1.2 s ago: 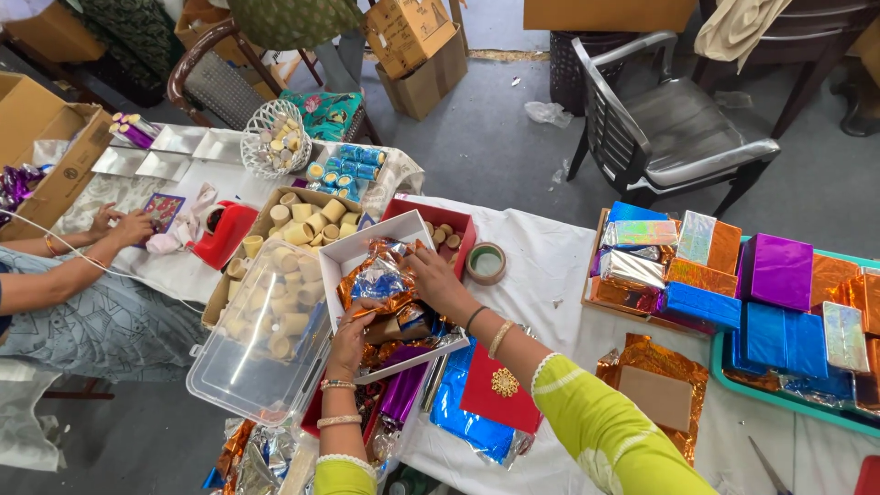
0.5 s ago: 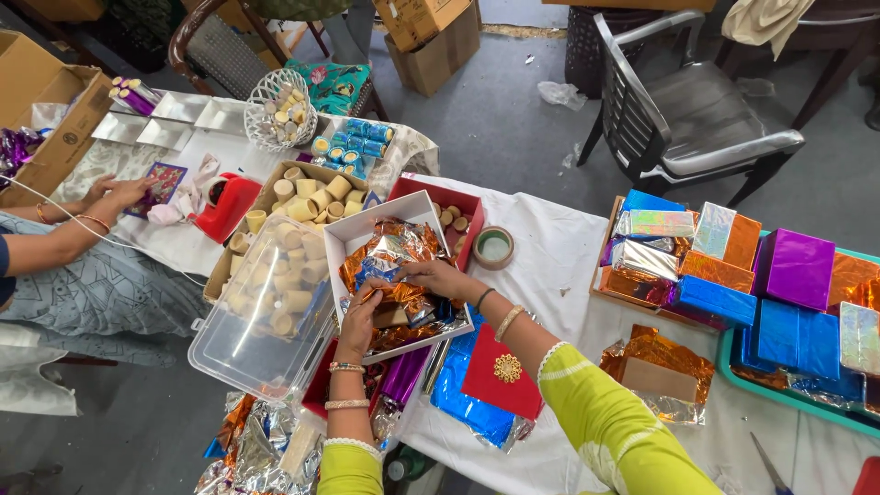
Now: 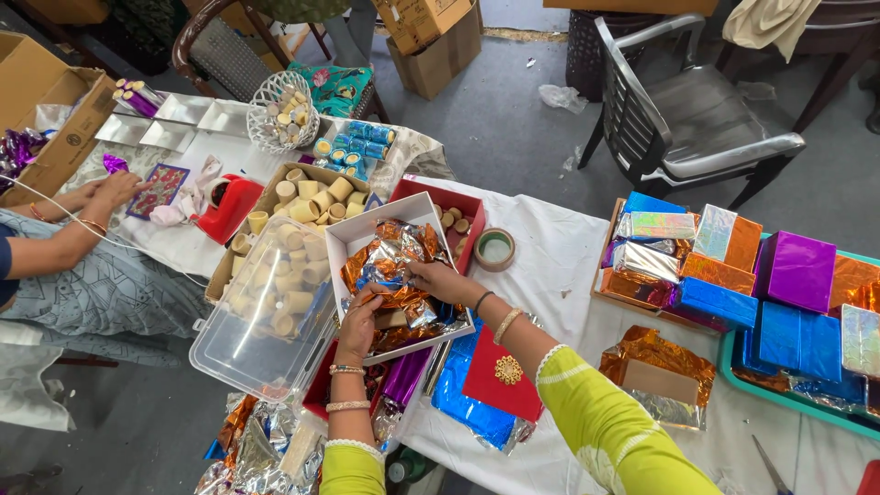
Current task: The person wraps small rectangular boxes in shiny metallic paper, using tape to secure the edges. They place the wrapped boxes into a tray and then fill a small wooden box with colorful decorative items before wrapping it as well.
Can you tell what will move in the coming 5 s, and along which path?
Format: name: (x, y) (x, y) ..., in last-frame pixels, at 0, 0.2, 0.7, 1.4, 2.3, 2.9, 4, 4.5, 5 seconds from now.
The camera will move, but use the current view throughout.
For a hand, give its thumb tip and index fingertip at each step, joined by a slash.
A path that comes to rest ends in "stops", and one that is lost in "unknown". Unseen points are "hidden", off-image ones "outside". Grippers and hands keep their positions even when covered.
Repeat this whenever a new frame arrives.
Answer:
small brown cardboard box: (390, 319) (390, 319) (390, 319) (390, 319) (390, 319) (407, 294) (404, 287) stops
left hand: (379, 298)/(387, 294) (377, 296)/(379, 288) (400, 302)/(393, 291) (383, 282)/(381, 293) (344, 296)/(341, 299) (387, 291)/(378, 276) (366, 322)/(402, 322) (369, 323)/(407, 324) (375, 314)/(392, 321)
right hand: (411, 285)/(407, 280) (413, 279)/(410, 274) (410, 292)/(404, 286) (411, 288)/(409, 283) (427, 267)/(423, 262) (438, 270)/(433, 260) (411, 339)/(410, 331) (413, 350)/(409, 344) (417, 310)/(419, 307)

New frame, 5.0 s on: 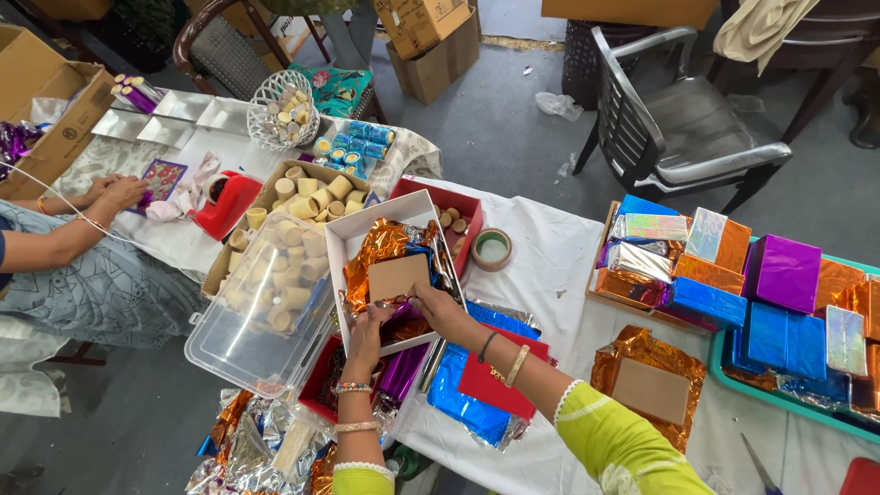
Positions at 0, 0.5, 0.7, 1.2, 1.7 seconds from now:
purple and silver foil sheet: (404, 326) (411, 334) (428, 347) (444, 343) (481, 306)
left hand: (370, 306)/(387, 314) (389, 304)/(404, 322) (395, 308)/(399, 321) (402, 316)/(398, 321) (407, 330)/(398, 323)
right hand: (412, 301)/(414, 298) (436, 346)/(434, 342) (457, 376)/(452, 369) (514, 354)/(510, 353) (552, 287)/(542, 290)

